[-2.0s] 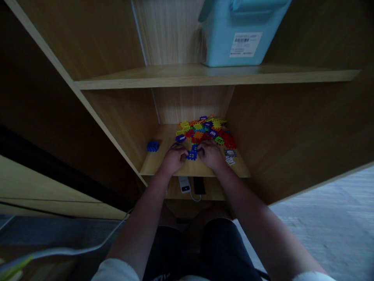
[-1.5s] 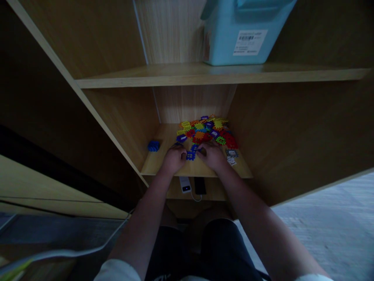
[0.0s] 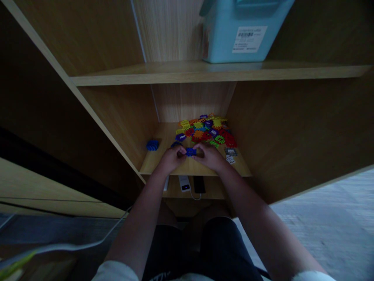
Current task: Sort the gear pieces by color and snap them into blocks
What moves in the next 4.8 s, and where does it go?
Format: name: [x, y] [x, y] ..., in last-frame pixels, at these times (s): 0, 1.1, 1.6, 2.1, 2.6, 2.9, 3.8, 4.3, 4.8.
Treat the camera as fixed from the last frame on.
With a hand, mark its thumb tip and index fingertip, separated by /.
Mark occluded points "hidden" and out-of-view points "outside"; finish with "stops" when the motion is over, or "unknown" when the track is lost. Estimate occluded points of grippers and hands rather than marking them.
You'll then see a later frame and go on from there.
blue gear piece: [176, 144] [176, 144] [178, 145] [178, 146] [177, 143] [181, 147] [183, 148] stops
left hand: [185, 156]/[186, 154] [184, 156]/[186, 155] [175, 149]/[179, 146] [178, 151]/[178, 149] [175, 147]/[174, 139] [178, 144]/[177, 140] [187, 152]/[185, 145] [187, 150]/[185, 143] [189, 153]/[186, 142]
right hand: [194, 157]/[193, 151] [193, 155]/[194, 150] [198, 147]/[198, 150] [198, 147]/[198, 150] [198, 147]/[198, 150] [197, 149]/[196, 149] [190, 156]/[191, 155] [191, 155]/[187, 152] [189, 160]/[188, 158]

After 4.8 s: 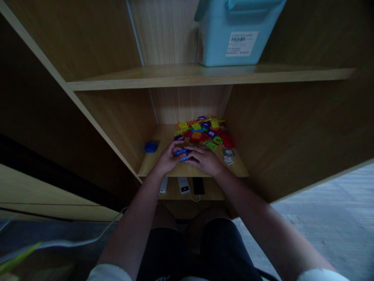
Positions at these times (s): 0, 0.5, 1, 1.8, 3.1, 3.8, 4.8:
blue gear piece: hidden hidden hidden hidden hidden [180, 140] [175, 152]
left hand: [187, 155]/[183, 143] [180, 155]/[180, 145] [184, 158]/[185, 148] [176, 150]/[176, 145] [187, 142]/[186, 139] [173, 136]/[175, 134] [176, 157]/[176, 147]
right hand: [187, 162]/[186, 160] [192, 154]/[194, 148] stops

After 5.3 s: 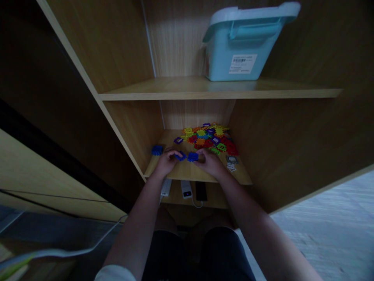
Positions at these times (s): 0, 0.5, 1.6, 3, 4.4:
left hand: [179, 157]/[182, 157] [183, 159]/[182, 157] stops
right hand: [195, 162]/[196, 154] [191, 165]/[193, 153] [191, 166]/[192, 162] [191, 165]/[191, 160] [196, 160]/[197, 154]

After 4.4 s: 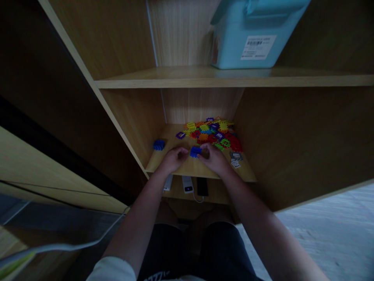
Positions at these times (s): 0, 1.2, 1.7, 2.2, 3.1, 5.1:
left hand: [186, 156]/[189, 154] [183, 157]/[185, 158] [171, 160]/[166, 153] [172, 157]/[163, 152] [176, 157]/[169, 156] unknown

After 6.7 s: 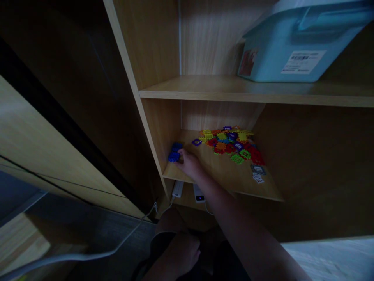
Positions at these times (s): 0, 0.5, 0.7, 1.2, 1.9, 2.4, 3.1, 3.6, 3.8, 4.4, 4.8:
blue gear piece: hidden hidden hidden hidden hidden hidden [187, 151] [197, 155] [199, 154] [197, 153] [182, 156]
right hand: [176, 162]/[177, 153] [179, 164]/[179, 155] [179, 164]/[179, 155] [175, 167]/[174, 164] [176, 164]/[179, 159] [177, 164]/[177, 158] [185, 155]/[189, 149] [200, 159]/[194, 156] [197, 155]/[201, 152] [197, 156]/[201, 151] [181, 161]/[183, 154]

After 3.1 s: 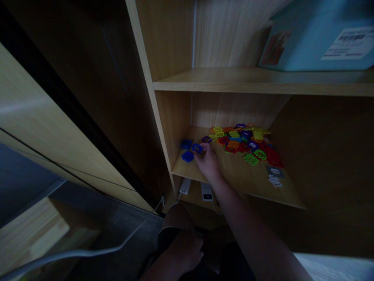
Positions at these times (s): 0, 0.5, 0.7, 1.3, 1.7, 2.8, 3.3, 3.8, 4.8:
blue gear piece: [198, 148] [207, 152] [209, 151] [208, 151] [192, 153] hidden hidden hidden hidden
right hand: [195, 152]/[200, 146] [210, 157]/[204, 153] [207, 153]/[211, 150] [208, 153]/[212, 149] [190, 158]/[193, 151] [187, 160]/[189, 153] [187, 160]/[189, 153] [189, 160]/[191, 152] [189, 161]/[188, 158]

